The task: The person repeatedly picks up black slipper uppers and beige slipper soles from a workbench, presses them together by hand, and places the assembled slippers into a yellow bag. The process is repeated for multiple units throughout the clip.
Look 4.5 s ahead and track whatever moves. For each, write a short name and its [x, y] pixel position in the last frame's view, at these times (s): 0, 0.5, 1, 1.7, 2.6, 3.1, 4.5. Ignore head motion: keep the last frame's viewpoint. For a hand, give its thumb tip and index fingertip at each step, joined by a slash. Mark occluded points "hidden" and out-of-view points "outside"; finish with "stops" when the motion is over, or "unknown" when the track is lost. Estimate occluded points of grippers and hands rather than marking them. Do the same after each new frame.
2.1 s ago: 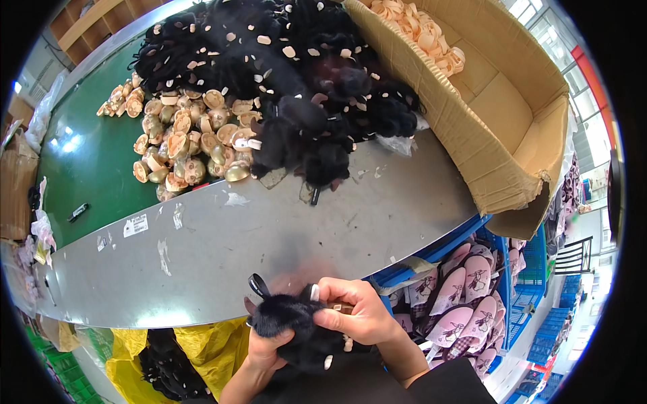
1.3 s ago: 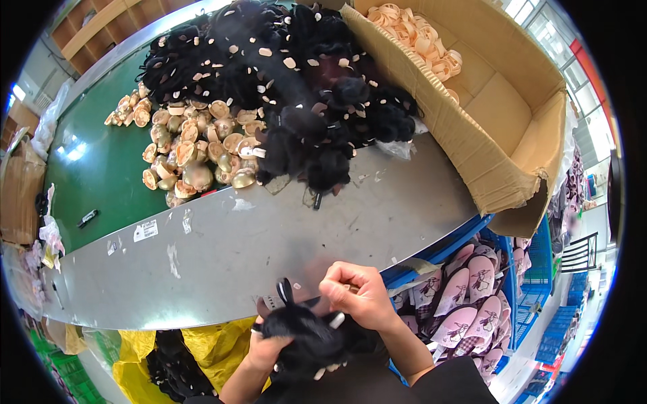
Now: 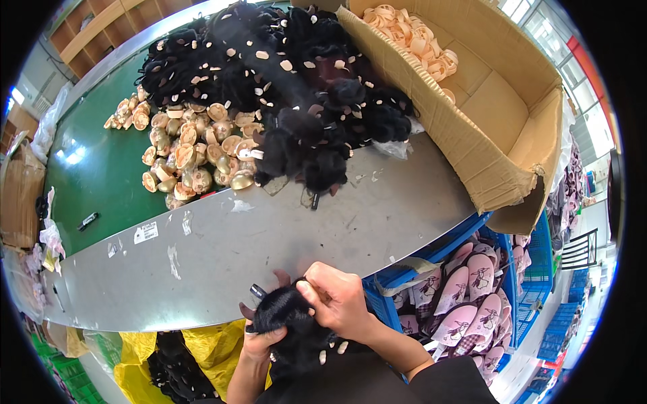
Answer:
black plush toy cover: [291, 325] [266, 300] [268, 296] [267, 298] [279, 304] [289, 325] [285, 314]
gold and beige doll face shell: hidden [336, 286] [326, 296] [309, 294] [302, 303] [316, 309] [313, 306]
left hand: [285, 331]/[276, 275] [282, 296]/[273, 278] [267, 290]/[267, 272] [278, 302]/[278, 287] [284, 306]/[291, 296] [283, 327]/[296, 306] [294, 321]/[293, 299]
right hand: [298, 283]/[309, 288] [327, 280]/[322, 267] [318, 289]/[319, 276] [296, 298]/[292, 277] [289, 313]/[292, 282] [310, 318]/[301, 296] [309, 318]/[298, 287]

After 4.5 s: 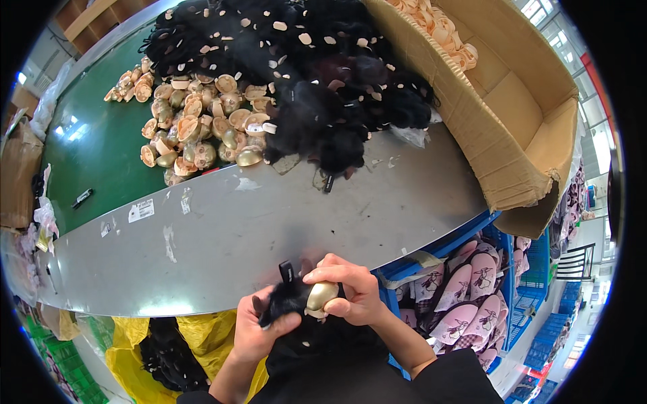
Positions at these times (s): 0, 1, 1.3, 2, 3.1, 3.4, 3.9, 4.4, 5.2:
black plush toy cover: [290, 306] [284, 298] [284, 286] [299, 300] [315, 322] [326, 324] [301, 317] [316, 290] [305, 268]
gold and beige doll face shell: [321, 298] [308, 289] [310, 277] [325, 303] hidden hidden hidden hidden hidden
left hand: [300, 314]/[299, 290] [289, 291]/[281, 295] [292, 289]/[275, 296] [313, 313]/[295, 302] [320, 341]/[300, 330] [329, 342]/[314, 330] [319, 313]/[297, 309] [325, 323]/[302, 273] [301, 283]/[293, 250]
right hand: [317, 312]/[306, 277] [297, 303]/[305, 267] [298, 288]/[306, 255] [332, 315]/[307, 276] [330, 331]/[329, 330] [328, 329]/[340, 325] [300, 334]/[321, 319] [336, 312]/[330, 309] [487, 323]/[476, 315]

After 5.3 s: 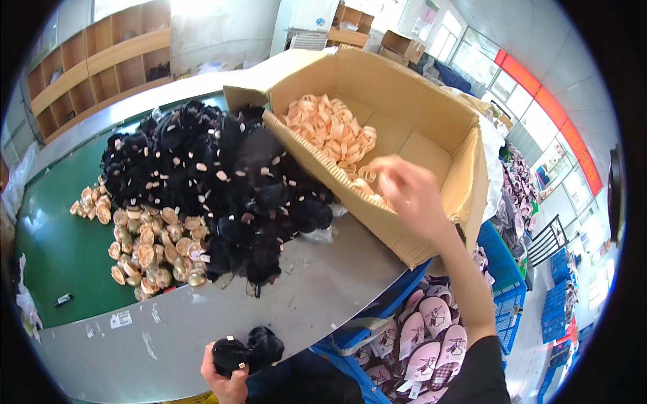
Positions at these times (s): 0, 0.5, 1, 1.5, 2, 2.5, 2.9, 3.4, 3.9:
black plush toy cover: [246, 351] [248, 345] [249, 350] [242, 353] [246, 346] [246, 367] [243, 371] [241, 381] [258, 387]
beige slotted plastic cap: hidden hidden hidden [363, 185] [327, 230] [254, 361] [246, 367] [247, 370] [247, 381]
left hand: [242, 363]/[237, 346] [245, 356]/[238, 338] [245, 361]/[238, 341] [240, 365]/[231, 346] [254, 360]/[236, 340] [268, 369]/[250, 354] [261, 373]/[244, 359] [263, 383]/[252, 367] [241, 384]/[247, 368]
right hand: [388, 191]/[384, 187] [360, 189]/[366, 190] [367, 201]/[361, 184] [365, 197]/[364, 185] [327, 250]/[342, 215] [255, 376]/[254, 342] [242, 385]/[248, 346] [240, 386]/[244, 354] [258, 390]/[255, 364]

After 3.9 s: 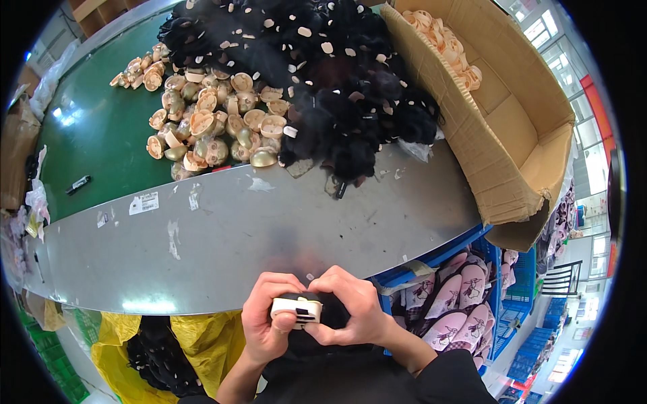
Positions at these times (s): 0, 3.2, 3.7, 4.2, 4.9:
black plush toy cover: [308, 321] [319, 271] [322, 276] [326, 271] [313, 277]
beige slotted plastic cap: [296, 310] [333, 268] [335, 274] [347, 265] [340, 275]
right hand: [303, 323]/[312, 288] [338, 271]/[344, 269] [342, 274]/[348, 272] [357, 270]/[350, 263] [331, 274]/[329, 282]

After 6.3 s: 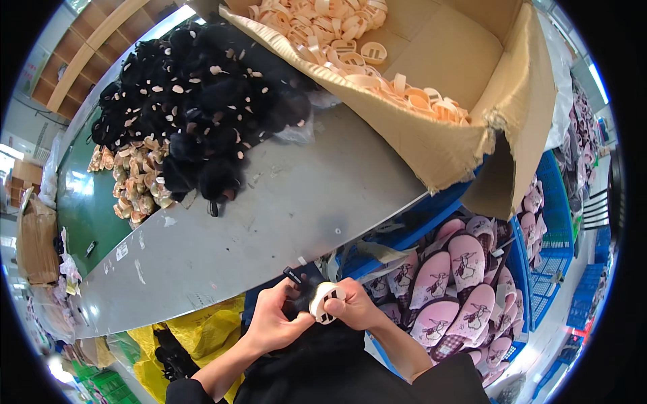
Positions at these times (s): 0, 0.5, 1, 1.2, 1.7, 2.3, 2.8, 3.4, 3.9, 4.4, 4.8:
black plush toy cover: [302, 295] [286, 297] [324, 271] [327, 273] [301, 275] [221, 280] [188, 280] [178, 274] [182, 277] [185, 283] [191, 276]
beige slotted plastic cap: [327, 302] [309, 302] [339, 281] [340, 284] [317, 286] [235, 290] [190, 289] [186, 280] [188, 286] [195, 289] hidden
left hand: [311, 308]/[309, 292] [241, 276]/[245, 275] [331, 294]/[312, 300] [340, 302]/[318, 304] [306, 308]/[304, 284] [222, 282]/[222, 267] [195, 292]/[188, 282] [177, 281]/[182, 282] [185, 288]/[180, 291] [196, 294]/[187, 295] [198, 288]/[191, 290]
right hand: [327, 305]/[314, 310] [297, 308]/[294, 307] [338, 278]/[329, 287] [343, 279]/[328, 288] [315, 283]/[306, 295] [228, 299]/[231, 292] [181, 298]/[195, 281] [177, 283]/[194, 287] [179, 286]/[194, 292] [186, 276]/[189, 271] [194, 254]/[193, 250]

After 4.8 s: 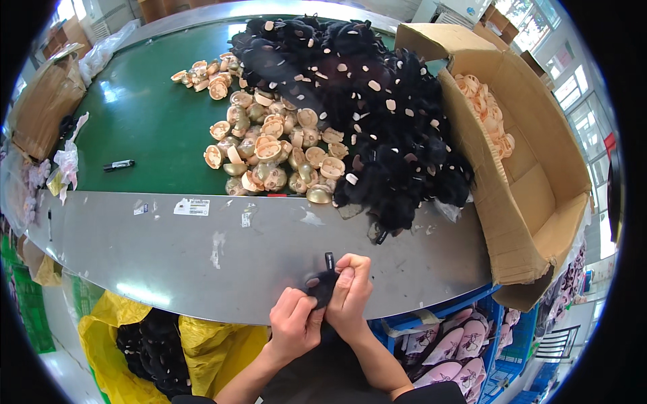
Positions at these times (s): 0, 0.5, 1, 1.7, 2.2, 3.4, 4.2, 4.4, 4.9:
black plush toy cover: [321, 289] [222, 318] hidden hidden hidden hidden hidden hidden hidden
gold and beige doll face shell: [213, 157] [213, 157] [220, 163] [407, 158] [394, 190] [359, 302] [354, 311] [352, 311] [347, 310]
black plush toy cover: hidden hidden hidden [386, 183] [387, 183] [321, 315] [318, 324] [316, 324] [307, 307]
left hand: [321, 303]/[313, 304] [217, 329]/[209, 333] [156, 371]/[151, 370] [269, 317]/[269, 318] [286, 314]/[278, 313] [312, 299]/[311, 283] [298, 309]/[305, 296] [288, 308]/[308, 297] [314, 313]/[306, 285]
right hand: [344, 269]/[340, 264] [231, 311]/[218, 283] [214, 162]/[223, 149] [390, 158]/[393, 151] [375, 189]/[385, 176] [331, 300]/[334, 300] [326, 304]/[334, 308] [335, 299]/[340, 308] [325, 301]/[329, 307]

